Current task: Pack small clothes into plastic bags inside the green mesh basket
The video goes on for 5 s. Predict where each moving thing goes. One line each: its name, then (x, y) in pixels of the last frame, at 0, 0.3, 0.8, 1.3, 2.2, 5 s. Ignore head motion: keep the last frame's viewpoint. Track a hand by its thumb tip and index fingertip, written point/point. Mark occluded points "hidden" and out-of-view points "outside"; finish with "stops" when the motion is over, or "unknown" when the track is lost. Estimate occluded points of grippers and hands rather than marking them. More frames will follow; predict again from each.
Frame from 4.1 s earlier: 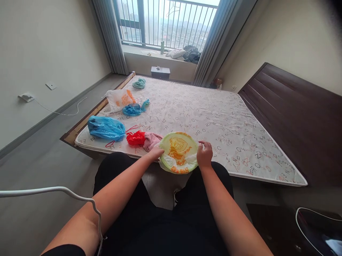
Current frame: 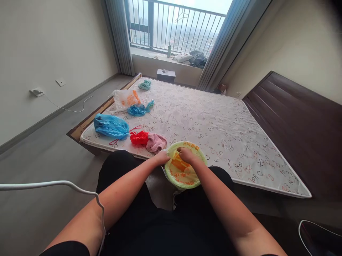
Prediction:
green mesh basket: (185, 165) (185, 164) (184, 165) (175, 169) (175, 164) (189, 145)
clear plastic bag with orange print: (184, 166) (185, 166) (184, 165) (176, 168) (176, 163) (191, 144)
left hand: (169, 160)/(173, 158) (169, 159)/(172, 158) (168, 159)/(171, 153) (172, 169)/(177, 165) (192, 176)/(192, 169) (148, 141)/(146, 141)
right hand: (180, 152)/(176, 151) (187, 147)/(184, 140) (192, 148)/(193, 142) (191, 153)/(186, 148) (194, 152)/(191, 145) (205, 155)/(205, 148)

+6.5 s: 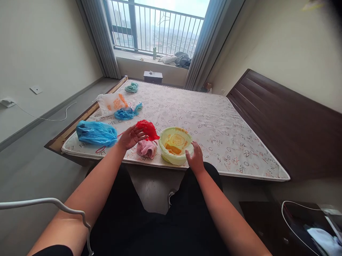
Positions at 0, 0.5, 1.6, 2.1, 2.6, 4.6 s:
small red garment: (148, 130) (172, 151) stops
left hand: (137, 125)/(145, 127) (167, 153)/(168, 153) (153, 167)/(154, 161) stops
right hand: (186, 152)/(190, 143) (176, 158)/(176, 149) (170, 143)/(172, 147) unknown

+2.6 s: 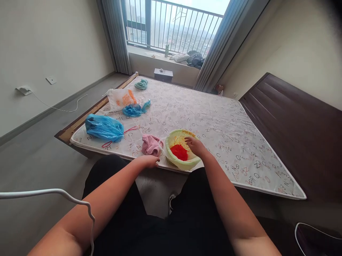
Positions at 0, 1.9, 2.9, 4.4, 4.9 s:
green mesh basket: (183, 149) (183, 149) (183, 149) (180, 161) (178, 163)
clear plastic bag with orange print: (183, 149) hidden (184, 149) (180, 162) (179, 165)
small red garment: (179, 152) (179, 152) (179, 152) (171, 159) (172, 161)

